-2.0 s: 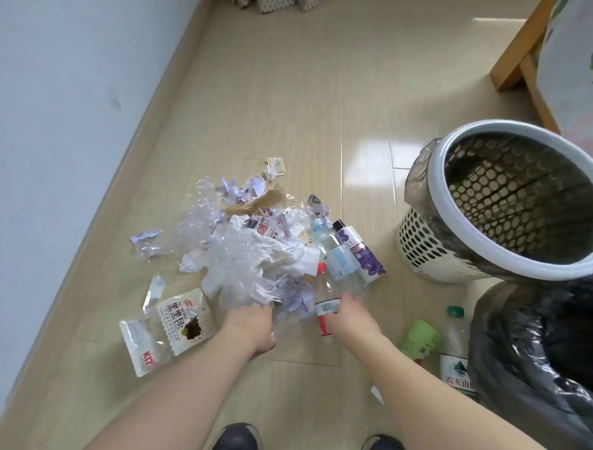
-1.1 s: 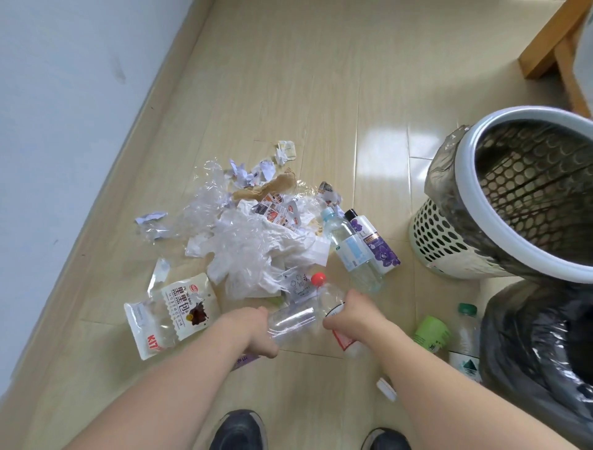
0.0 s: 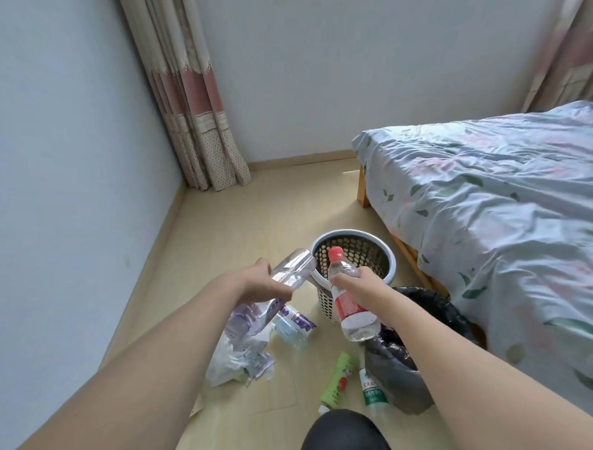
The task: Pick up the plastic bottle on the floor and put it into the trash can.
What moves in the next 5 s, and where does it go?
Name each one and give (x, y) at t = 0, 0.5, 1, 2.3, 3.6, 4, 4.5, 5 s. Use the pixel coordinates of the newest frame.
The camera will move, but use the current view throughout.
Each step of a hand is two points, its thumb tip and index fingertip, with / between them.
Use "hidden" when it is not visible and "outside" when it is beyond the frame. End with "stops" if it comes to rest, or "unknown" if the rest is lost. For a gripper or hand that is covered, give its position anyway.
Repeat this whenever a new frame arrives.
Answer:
clear bottle with white cap and lilac label: (273, 293) (299, 285) (332, 250) (340, 270) (341, 262) stops
water bottle with red cap and red label: (351, 297) (373, 290) (377, 255) (360, 291) (368, 279) stops
green drink bottle with white cap: (337, 382) (337, 382) (337, 382) (337, 382) (338, 391) (310, 370) (286, 317) (315, 243)
water bottle with green cap and green-white label: (372, 385) (372, 385) (372, 385) (372, 385) (376, 397) (360, 382) (330, 321) (358, 246)
left hand: (291, 299)/(273, 280) (319, 285)/(298, 267) (339, 236)/(334, 244) (338, 249)/(339, 254) (346, 378)/(336, 374) (322, 357)/(315, 363) (295, 311)/(291, 312) (323, 227)/(309, 222)
right hand: (328, 281)/(338, 283) (359, 274)/(374, 267) (369, 227)/(382, 220) (359, 267)/(361, 259) (360, 345)/(367, 340) (350, 336)/(350, 334) (330, 286)/(336, 278) (362, 218)/(375, 212)

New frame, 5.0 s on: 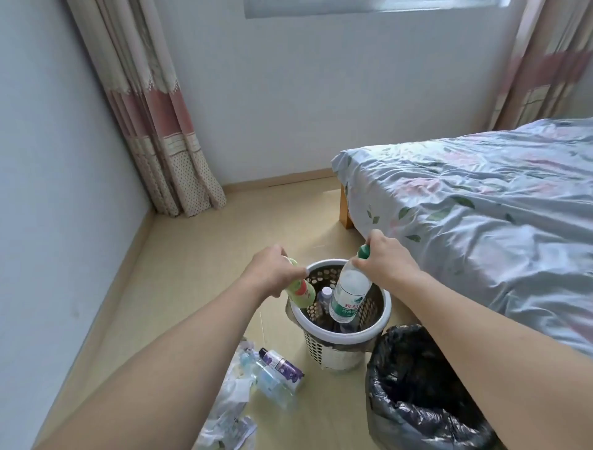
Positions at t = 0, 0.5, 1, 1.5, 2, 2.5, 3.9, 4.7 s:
green drink bottle with white cap: (298, 287) (319, 312) (318, 326) (318, 318) (318, 310) stops
water bottle with green cap and green-white label: (350, 289) (348, 318) (343, 324) (366, 313) stops
clear bottle with light blue cap and label: (269, 380) (269, 380) (269, 380) (269, 380) (264, 370) (266, 381) (327, 295) (320, 322)
purple and white bottle with black cap: (282, 366) (282, 366) (282, 366) (282, 366) (276, 359) (281, 359) (347, 314) (338, 321)
left hand: (308, 270)/(290, 262) (329, 296)/(324, 285) (319, 306)/(321, 304) (253, 304)/(255, 304) (261, 361)/(257, 367) (268, 358)/(250, 369) (331, 285)/(318, 270) (312, 292)/(309, 293)
right hand: (353, 255)/(368, 248) (345, 294)/(350, 285) (338, 309)/(342, 291) (301, 298)/(299, 292) (280, 356)/(282, 346) (282, 367)/(285, 358) (344, 296)/(349, 287) (337, 296)/(335, 290)

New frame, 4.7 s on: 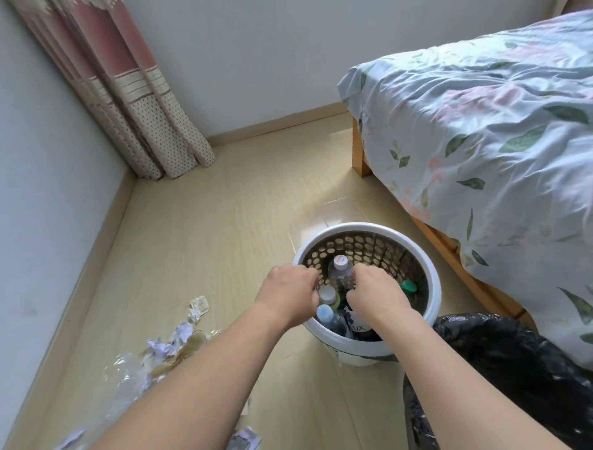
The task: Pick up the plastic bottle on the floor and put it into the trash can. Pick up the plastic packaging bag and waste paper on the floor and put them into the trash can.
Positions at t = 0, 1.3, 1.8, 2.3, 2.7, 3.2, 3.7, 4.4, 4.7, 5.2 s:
cream and clear printed snack bag: hidden outside outside outside outside outside (561, 421) (492, 410) (504, 425) (509, 449)
translucent plastic bag: (155, 449) (155, 449) outside outside (68, 441) (354, 361) (548, 388) (498, 399) (511, 415) hidden
left hand: (315, 285)/(311, 285) outside outside outside outside (122, 420)/(105, 438) (528, 355)/(524, 350) (467, 373)/(472, 363) (466, 372)/(469, 371) (175, 393)/(183, 375)
right hand: (354, 287)/(351, 277) outside/(131, 403) (129, 437)/(135, 433) (99, 421)/(101, 425) (59, 396)/(51, 402) (418, 322)/(403, 339) outside (523, 424)/(512, 414) (510, 396)/(493, 373) (262, 428)/(256, 382)

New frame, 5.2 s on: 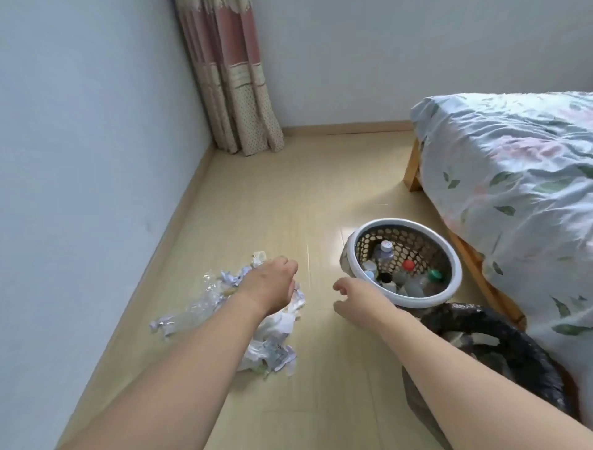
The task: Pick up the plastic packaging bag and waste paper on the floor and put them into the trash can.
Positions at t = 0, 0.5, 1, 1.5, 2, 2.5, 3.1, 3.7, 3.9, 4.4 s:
crumpled white tissue: hidden hidden (215, 347) (204, 355) (180, 336) (293, 275) (482, 340) (465, 352) (459, 356) (444, 366)
grey printed paper label: (276, 355) (276, 355) (272, 354) (271, 356) (268, 337) (362, 291) (503, 365) hidden hidden hidden
left hand: (291, 274)/(291, 270) (204, 337)/(206, 338) (213, 365)/(207, 345) (196, 362)/(197, 359) (170, 352)/(173, 360) (280, 282)/(287, 278) (459, 331)/(469, 331) (393, 306)/(400, 312) (325, 293)/(331, 298) (244, 349)/(253, 352)
right hand: (338, 301)/(332, 284) (266, 327)/(264, 322) (270, 350)/(274, 348) (278, 351)/(279, 345) (283, 331)/(279, 332) (378, 285)/(373, 281) (526, 358)/(517, 355) (450, 326)/(444, 319) (381, 318)/(379, 314) (303, 350)/(299, 350)

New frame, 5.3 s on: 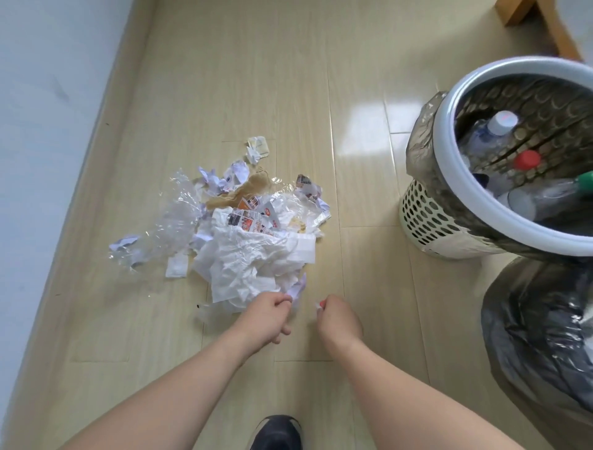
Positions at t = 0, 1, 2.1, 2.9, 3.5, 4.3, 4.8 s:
flat pale lilac paper scrap: (296, 289) outside outside outside outside hidden hidden
small translucent white scrap: (320, 307) outside hidden hidden hidden hidden hidden
small white square scrap: hidden hidden (344, 352) (313, 291) (412, 263) outside hidden
tiny white square scrap: hidden hidden (373, 389) (328, 316) (473, 300) outside hidden
left hand: (286, 303)/(296, 302) outside (309, 278)/(320, 288) (298, 314)/(313, 292) (386, 278)/(395, 286) outside outside
right hand: (321, 305)/(321, 308) outside (470, 314)/(452, 307) (330, 312)/(334, 318) (453, 282)/(454, 286) outside outside

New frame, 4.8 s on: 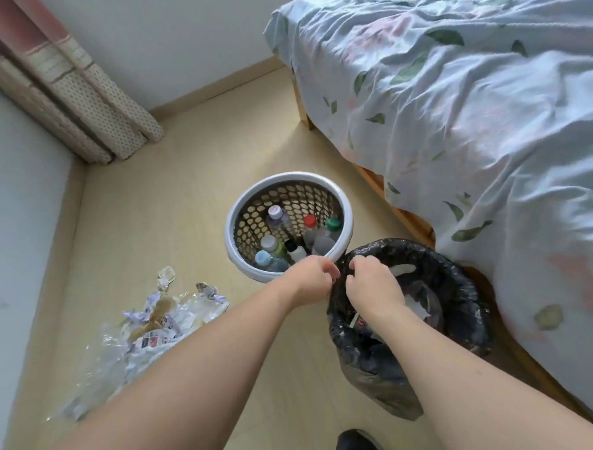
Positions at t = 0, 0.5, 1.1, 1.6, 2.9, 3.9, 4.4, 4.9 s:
crumpled lilac paper strip: (60, 409) (60, 409) (51, 413) (44, 417) (131, 294) (293, 320) (364, 331) (364, 331)
clear crinkled plastic wrapper: (97, 382) (97, 382) (97, 382) (84, 393) (185, 261) (391, 306) (383, 307) (362, 336)
left hand: (322, 277)/(340, 275) (164, 323)/(184, 315) (22, 407)/(39, 399) outside/(42, 428) (109, 321)/(132, 306) (369, 330)/(367, 322) (347, 307)/(350, 310) (276, 318)/(290, 311)
right hand: (353, 269)/(352, 264) (287, 302)/(289, 303) (99, 363)/(100, 357) (75, 391)/(64, 380) (185, 265)/(188, 265) (413, 314)/(400, 299) (403, 320)/(385, 322) (309, 296)/(316, 296)

